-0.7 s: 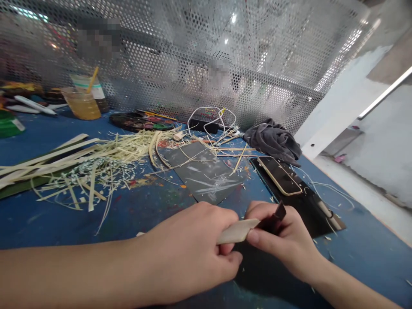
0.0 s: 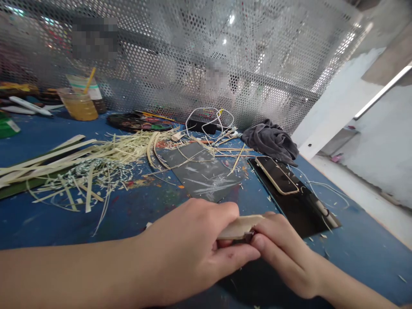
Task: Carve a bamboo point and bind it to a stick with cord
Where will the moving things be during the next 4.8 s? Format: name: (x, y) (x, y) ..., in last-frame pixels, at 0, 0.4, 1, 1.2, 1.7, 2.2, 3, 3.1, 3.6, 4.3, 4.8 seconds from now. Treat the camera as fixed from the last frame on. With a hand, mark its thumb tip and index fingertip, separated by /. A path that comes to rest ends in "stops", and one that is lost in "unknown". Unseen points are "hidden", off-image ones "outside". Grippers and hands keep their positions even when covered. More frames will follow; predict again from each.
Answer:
flat pointed bamboo piece: (233, 228) (235, 222) (229, 227) (231, 226) (230, 228) (231, 217) (247, 202) (248, 211) (244, 213) (240, 202) (239, 201)
pink-handled craft knife: (250, 235) (245, 234) (248, 230) (246, 236) (248, 233) (242, 230) (264, 219) (258, 221) (248, 225) (250, 217) (253, 211)
left hand: (254, 250)/(221, 247) (254, 248)/(223, 242) (257, 240)/(215, 242) (257, 250)/(218, 242) (259, 248)/(216, 241) (252, 244)/(219, 234) (245, 211)/(255, 214) (246, 220)/(257, 203) (253, 228)/(233, 229) (261, 219)/(236, 225) (260, 209)/(232, 224)
right hand: (250, 241)/(237, 260) (245, 239)/(245, 262) (246, 233)/(256, 258) (243, 241)/(257, 264) (244, 237)/(256, 264) (237, 234)/(241, 258) (258, 227)/(262, 247) (254, 228)/(259, 250) (247, 231)/(247, 254) (251, 222)/(243, 248) (253, 220)/(248, 244)

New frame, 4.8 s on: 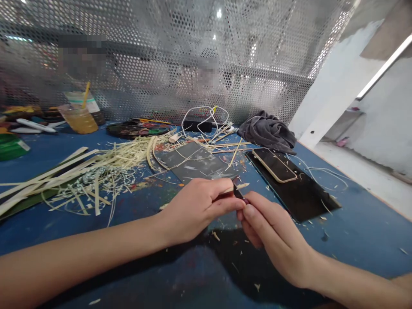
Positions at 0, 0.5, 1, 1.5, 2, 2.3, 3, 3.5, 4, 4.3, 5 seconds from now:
flat pointed bamboo piece: (229, 191) (228, 191) (226, 190) (223, 190) (229, 191) (228, 192) (225, 190) (228, 200) (228, 197) (228, 205) (225, 192)
pink-handled craft knife: (243, 199) (247, 195) (240, 196) (246, 194) (243, 193) (244, 192) (249, 194) (243, 200) (248, 196) (249, 192) (246, 179)
left hand: (248, 196)/(225, 213) (249, 195)/(223, 214) (246, 197)/(226, 209) (250, 195)/(223, 213) (250, 194)/(232, 212) (248, 194)/(228, 213) (245, 198)/(214, 206) (253, 208)/(231, 216) (257, 198)/(231, 221) (254, 210)/(220, 220) (227, 193)/(223, 207)
right hand: (242, 206)/(241, 228) (244, 204)/(243, 229) (239, 204)/(242, 229) (243, 202)/(246, 229) (242, 201)/(245, 228) (242, 203)/(247, 227) (244, 204)/(246, 225) (241, 208)/(247, 235) (247, 203)/(251, 231) (247, 196)/(248, 222) (232, 181)/(239, 188)

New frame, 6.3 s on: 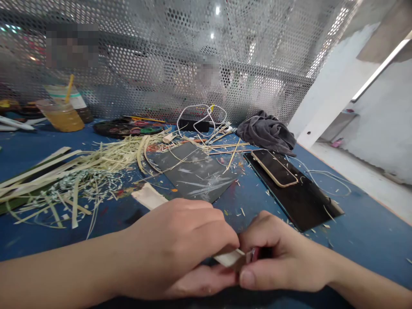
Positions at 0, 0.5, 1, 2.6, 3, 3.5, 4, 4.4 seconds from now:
flat pointed bamboo piece: (225, 256) (233, 274) (235, 272) (249, 272) (228, 262) (226, 289) (206, 202) (223, 296)
pink-handled craft knife: (254, 254) (266, 255) (260, 247) (270, 226) (256, 236) (244, 249) (254, 186) (273, 215)
left hand: (236, 269)/(232, 258) outside/(226, 272) (254, 303)/(230, 275) outside/(223, 285) (248, 287)/(222, 276) (236, 272)/(213, 288) (225, 257)/(226, 256) unknown
right hand: (234, 284)/(268, 283) (251, 283)/(260, 305) (258, 271)/(249, 305) (266, 265)/(263, 288) (242, 266)/(261, 290) (235, 283)/(253, 302) (239, 191)/(240, 194) (217, 195)/(215, 216)

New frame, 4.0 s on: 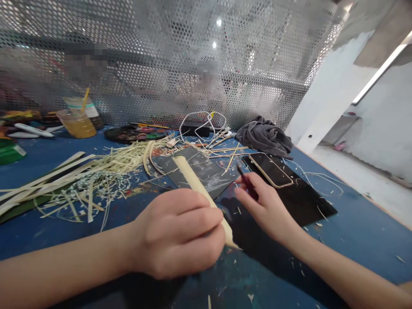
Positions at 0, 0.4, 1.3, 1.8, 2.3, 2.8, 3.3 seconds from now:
flat pointed bamboo piece: (203, 196) (215, 267) (240, 290) outside (225, 270) (219, 225) (216, 259)
pink-handled craft knife: (249, 186) (267, 214) stops
thin curved bamboo strip: hidden hidden hidden hidden hidden (151, 181) (146, 194)
left hand: (217, 238)/(219, 240) outside outside outside (242, 308)/(221, 277) (118, 171)/(129, 164) (213, 307)/(225, 308)
right hand: (234, 189)/(236, 193) (213, 192)/(212, 210) unknown

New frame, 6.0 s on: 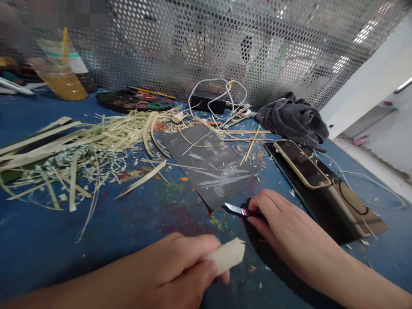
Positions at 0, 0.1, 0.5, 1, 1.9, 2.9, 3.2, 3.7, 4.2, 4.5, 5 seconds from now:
flat pointed bamboo piece: hidden hidden (232, 208) (288, 224) (288, 281) (284, 296) (256, 240) (214, 191) (218, 197) (226, 205) (247, 234)
pink-handled craft knife: (248, 213) (257, 204) (284, 248) (306, 247) (306, 301) (296, 291) (297, 266) (316, 221) (283, 193) (304, 212) (263, 237)
right hand: (252, 215)/(254, 221) (259, 209)/(259, 214) (292, 268)/(294, 298) (326, 279)/(311, 303) unknown

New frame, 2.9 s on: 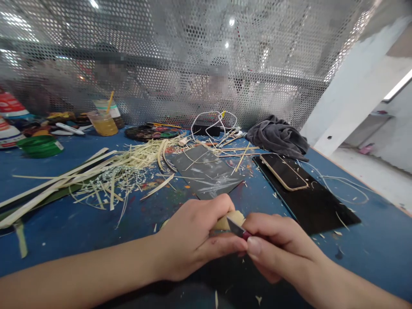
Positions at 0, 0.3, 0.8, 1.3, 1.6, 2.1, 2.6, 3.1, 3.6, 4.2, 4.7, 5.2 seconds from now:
flat pointed bamboo piece: (228, 221) (217, 199) (199, 179) (201, 183) (206, 186) (215, 199) (213, 206) (211, 205) (212, 206) (212, 204) stops
pink-handled craft knife: (247, 236) (247, 220) (254, 194) (248, 185) (254, 193) (236, 216) (241, 222) (239, 219) (241, 216) (240, 217) (243, 210) (241, 215)
left hand: (257, 243)/(221, 235) (242, 212)/(213, 211) (225, 188)/(199, 194) (227, 193)/(200, 197) (230, 200)/(205, 200) (239, 220)/(210, 212) (234, 225)/(210, 220) (231, 224)/(207, 219) (229, 213)/(208, 221) (229, 217)/(209, 220) (236, 210)/(202, 222) (231, 218)/(206, 216)
right hand: (239, 240)/(254, 268) (246, 234)/(237, 242) (257, 203)/(244, 184) (247, 196)/(232, 177) (247, 214)/(232, 184) (239, 225)/(241, 237) (244, 232)/(245, 241) (243, 229)/(248, 243) (243, 227)/(255, 249) (242, 226)/(257, 249) (245, 225)/(259, 250) (243, 225)/(262, 250)

